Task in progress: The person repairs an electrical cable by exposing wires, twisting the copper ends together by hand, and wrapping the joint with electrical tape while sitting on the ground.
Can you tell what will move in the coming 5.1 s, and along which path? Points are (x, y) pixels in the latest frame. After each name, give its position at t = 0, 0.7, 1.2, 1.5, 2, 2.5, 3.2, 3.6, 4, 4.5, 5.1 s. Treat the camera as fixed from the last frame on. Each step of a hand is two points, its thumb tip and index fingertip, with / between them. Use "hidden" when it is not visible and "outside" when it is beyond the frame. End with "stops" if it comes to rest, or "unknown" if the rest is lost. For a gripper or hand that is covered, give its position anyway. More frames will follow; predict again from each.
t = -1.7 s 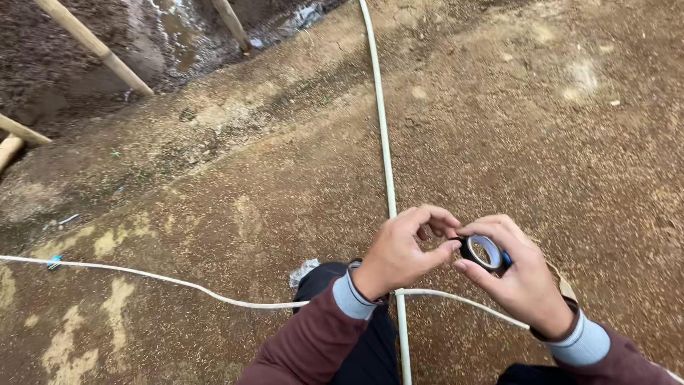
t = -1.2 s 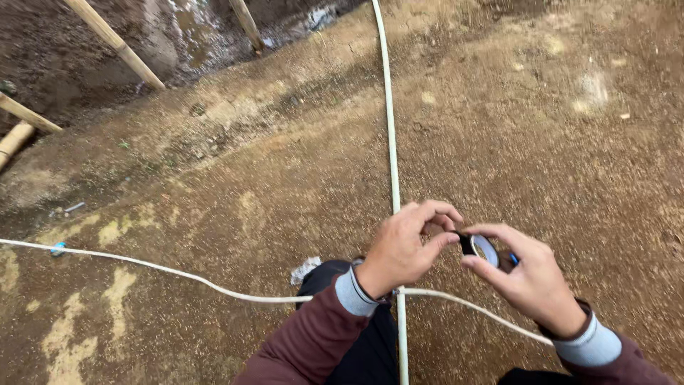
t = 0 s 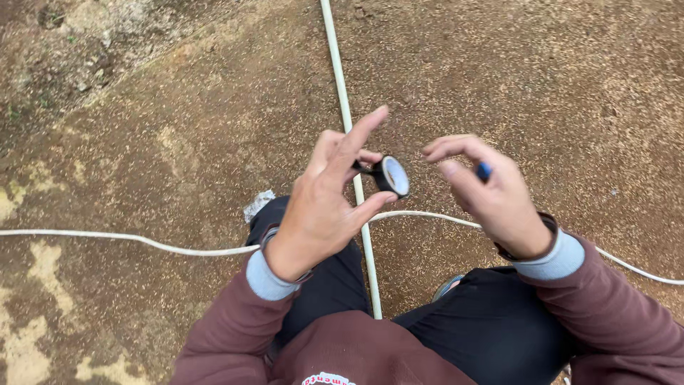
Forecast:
black electrical tape roll: (391, 176) (310, 360) (311, 354) (309, 359) (309, 362) (307, 364) (301, 360) (313, 354) (463, 325) (559, 317) hidden
blue utility knife: (483, 171) (397, 336) (332, 358) (329, 358) (330, 360) (331, 361) (355, 357) (535, 312) (493, 303) (577, 324) hidden
short strip of black tape: hidden hidden hidden hidden hidden hidden hidden hidden (449, 306) (457, 236) (374, 234)
left hand: (396, 204)/(382, 114) (314, 373)/(340, 288) (319, 372)/(341, 289) (318, 374)/(340, 289) (318, 378)/(340, 292) (316, 379)/(339, 291) (310, 377)/(331, 286) (317, 380)/(347, 285) (450, 358)/(465, 325) (451, 326)/(389, 194) (356, 252)/(316, 186)
right hand: (448, 170)/(433, 162) (413, 338)/(394, 318) (355, 370)/(344, 350) (350, 370)/(341, 352) (349, 371)/(339, 355) (355, 374)/(342, 356) (378, 364)/(369, 348) (523, 324)/(530, 306) (477, 327)/(472, 297) (576, 311)/(588, 307) (545, 280)/(566, 266)

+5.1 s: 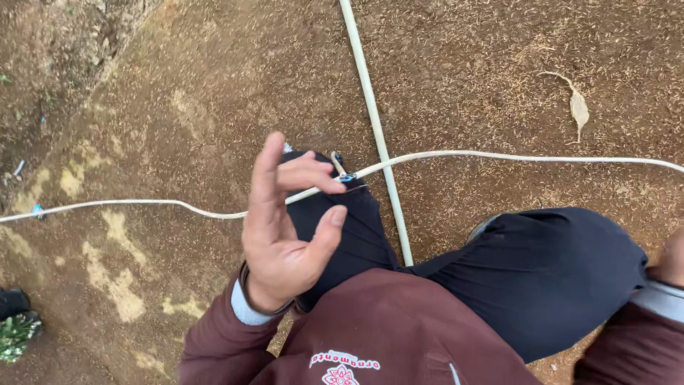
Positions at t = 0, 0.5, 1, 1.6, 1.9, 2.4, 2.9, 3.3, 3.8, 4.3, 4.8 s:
white spliced electrical cable: (346, 178) (346, 178) (346, 178) (335, 216) (339, 224) (344, 228) (346, 221) (345, 218) stops
short strip of black tape: (354, 188) (345, 204) (408, 187) (370, 188) (371, 199) (371, 199) (361, 217) (353, 224) (349, 219) (350, 218) (366, 206)
left hand: (340, 209)/(273, 141) (326, 219)/(290, 142) (329, 213)/(314, 174) (320, 229)/(312, 220) (324, 236)/(322, 227) (330, 232)/(344, 227) (333, 227)/(345, 222) (333, 224)/(347, 216) (334, 224)/(346, 216) (335, 224)/(348, 216) (323, 207)/(327, 187)
right hand: (605, 211)/(637, 193) (357, 214)/(351, 189) (404, 201)/(409, 183) (377, 209)/(376, 176) (381, 213)/(381, 187) (382, 216)/(382, 185) (366, 218)/(367, 203) (367, 222)/(359, 214) (359, 221)/(354, 213) (362, 218)/(355, 209) (367, 216)/(371, 196)

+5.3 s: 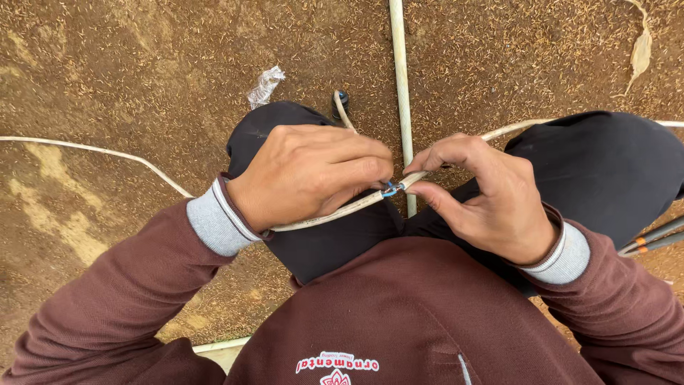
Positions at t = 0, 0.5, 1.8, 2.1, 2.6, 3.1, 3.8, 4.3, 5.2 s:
white spliced electrical cable: (391, 190) (394, 181) (395, 168) (394, 185) (399, 187) (396, 192) (396, 195) (403, 195) (392, 207)
short strip of black tape: (446, 166) (436, 167) (431, 128) (429, 222) (416, 200) (403, 195) (404, 198) (408, 196) (396, 206)
left hand: (377, 186)/(383, 171) (377, 175)/(375, 162) (364, 202)/(366, 176) (361, 198)/(365, 190) (372, 202)/(371, 189) (379, 207)/(369, 197) (379, 211)/(376, 184) (392, 221)/(395, 199) (391, 216)/(379, 194)
right hand: (413, 186)/(433, 161) (397, 178)/(426, 157) (403, 169)/(450, 129) (440, 220)/(451, 205) (436, 190)/(441, 194) (420, 189)/(421, 193) (426, 205)/(419, 197) (423, 200)/(421, 195) (415, 204)/(405, 195)

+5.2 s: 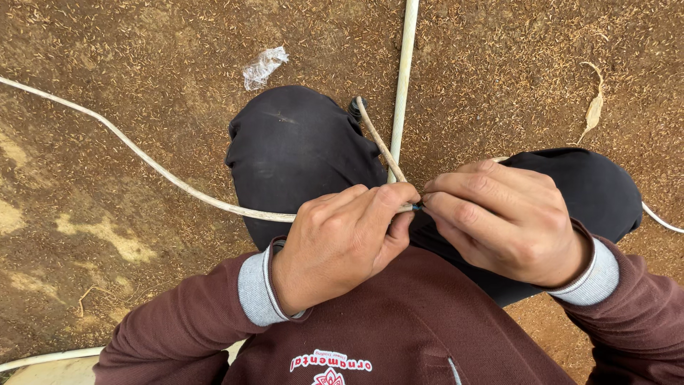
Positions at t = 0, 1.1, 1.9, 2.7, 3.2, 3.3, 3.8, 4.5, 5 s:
white spliced electrical cable: (416, 205) (419, 197) (419, 197) (419, 197) (428, 195) (428, 197) (429, 197) (425, 193) (422, 189)
short strip of black tape: (419, 205) (452, 222) (455, 234) (442, 211) (424, 200) (422, 200) (422, 198) (420, 195) (417, 193)
left hand: (410, 215)/(409, 190) (425, 238)/(429, 228) (441, 237)/(437, 232) (410, 260)/(403, 241) (413, 211)/(417, 199) (411, 209)/(414, 199) (418, 209)/(414, 193) (419, 201)/(412, 189) (418, 193)/(406, 182)
right hand: (433, 207)/(432, 195) (461, 229)/(458, 217) (466, 240)/(460, 226) (457, 213)/(464, 202) (435, 203)/(441, 198) (435, 202)/(441, 197) (432, 200)/(435, 191) (432, 199)/(432, 189) (428, 195)/(433, 183)

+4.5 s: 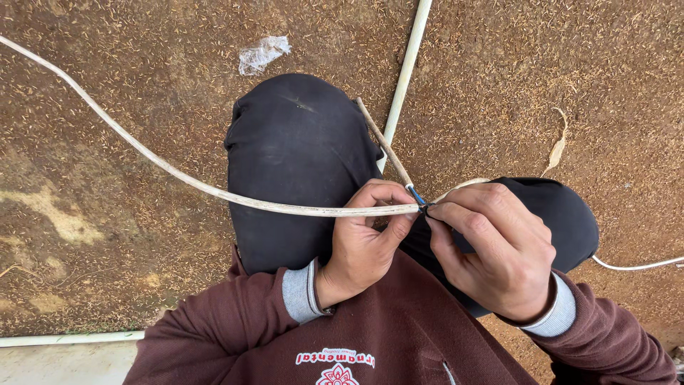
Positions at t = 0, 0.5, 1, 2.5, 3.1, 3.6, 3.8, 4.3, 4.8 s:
white spliced electrical cable: (423, 207) (422, 203) (423, 204) (431, 199) (417, 228) (417, 228) (417, 228) (417, 228) (409, 228)
short strip of black tape: (424, 210) (421, 207) (422, 208) (439, 203) (457, 255) (469, 272) (463, 267) (457, 253) (421, 237)
left hand: (415, 214)/(409, 202) (417, 207)/(406, 195) (418, 210)/(408, 200) (427, 219)/(415, 193) (398, 296)/(397, 286) (440, 268)/(460, 269) (442, 271)/(451, 269) (432, 271)/(429, 261) (392, 248)/(398, 231)
right hand: (433, 214)/(440, 206) (430, 211)/(441, 200) (431, 212)/(436, 203) (457, 209)/(464, 192) (468, 244)/(478, 252) (467, 253)/(486, 267) (479, 252)/(497, 254) (476, 252)/(482, 250) (428, 241)/(440, 241)

